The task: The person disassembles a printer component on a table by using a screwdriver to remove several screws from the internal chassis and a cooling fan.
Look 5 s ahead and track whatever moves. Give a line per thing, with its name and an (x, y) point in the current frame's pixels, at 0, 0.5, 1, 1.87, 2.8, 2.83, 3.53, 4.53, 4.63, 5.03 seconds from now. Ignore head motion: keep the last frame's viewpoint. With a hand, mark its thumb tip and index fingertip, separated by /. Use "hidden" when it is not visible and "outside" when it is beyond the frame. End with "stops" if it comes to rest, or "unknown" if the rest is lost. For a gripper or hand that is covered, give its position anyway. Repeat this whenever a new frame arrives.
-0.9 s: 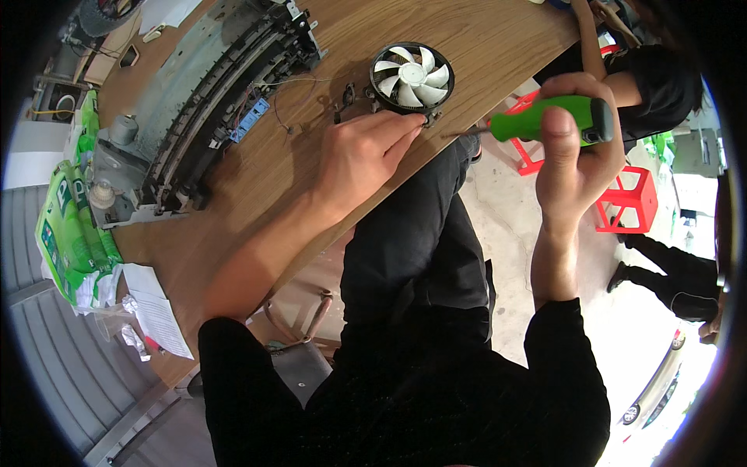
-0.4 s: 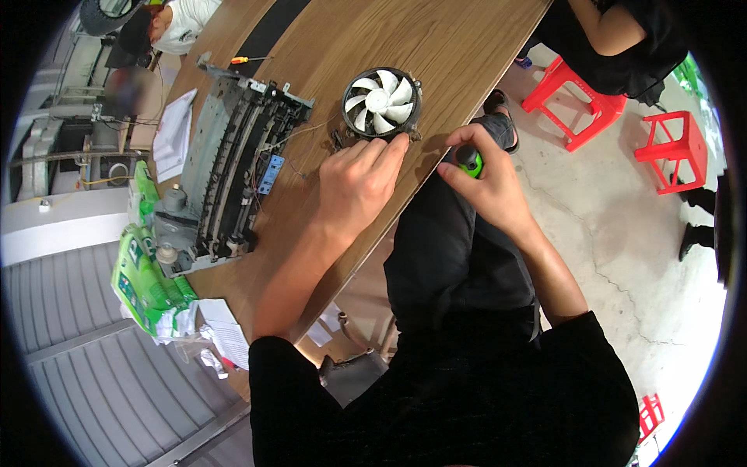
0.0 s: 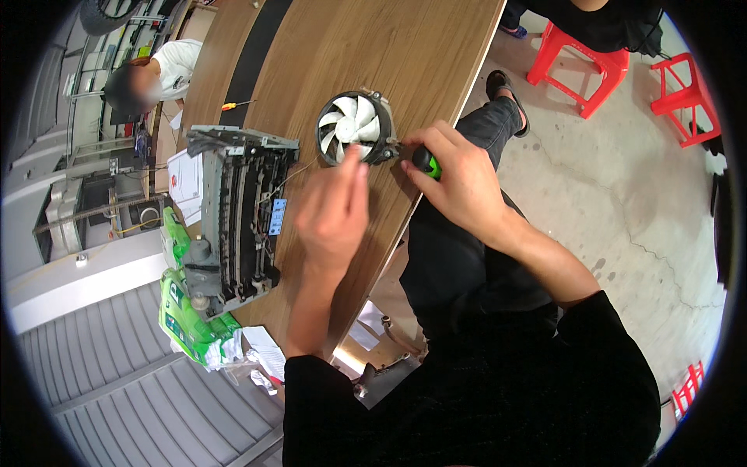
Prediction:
black cooling fan with white blades: (354, 130) (350, 151) (351, 196) (362, 192) (365, 193) (365, 193) (372, 187) stops
green and black screwdriver: (426, 162) (411, 187) (414, 207) (447, 167) (448, 169) (448, 169) (446, 183) stops
left hand: (356, 166)/(352, 145) (363, 191)/(320, 121) (381, 225)/(318, 184) (387, 221)/(311, 183) (391, 230)/(318, 183) (391, 231)/(318, 183) (391, 228)/(323, 178) (387, 226)/(323, 177) stops
right hand: (408, 168)/(413, 146) (399, 188)/(398, 160) (406, 211)/(399, 187) (412, 170)/(417, 164) (414, 170)/(417, 161) (414, 170)/(417, 161) (413, 189)/(417, 181) (412, 179)/(418, 175) stops

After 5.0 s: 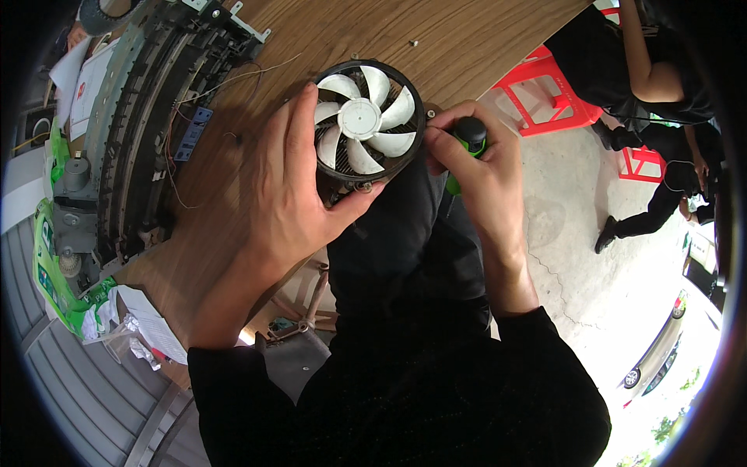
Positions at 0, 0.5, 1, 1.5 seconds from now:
green and black screwdriver: (465, 149) (460, 151) (508, 147) (583, 199)
left hand: (358, 177)/(311, 82) (359, 176)/(313, 82) (363, 168)/(309, 79) (376, 168)/(308, 76)
right hand: (427, 132)/(428, 127) (422, 130)/(426, 131) (523, 106)/(510, 91) (668, 318)/(703, 152)

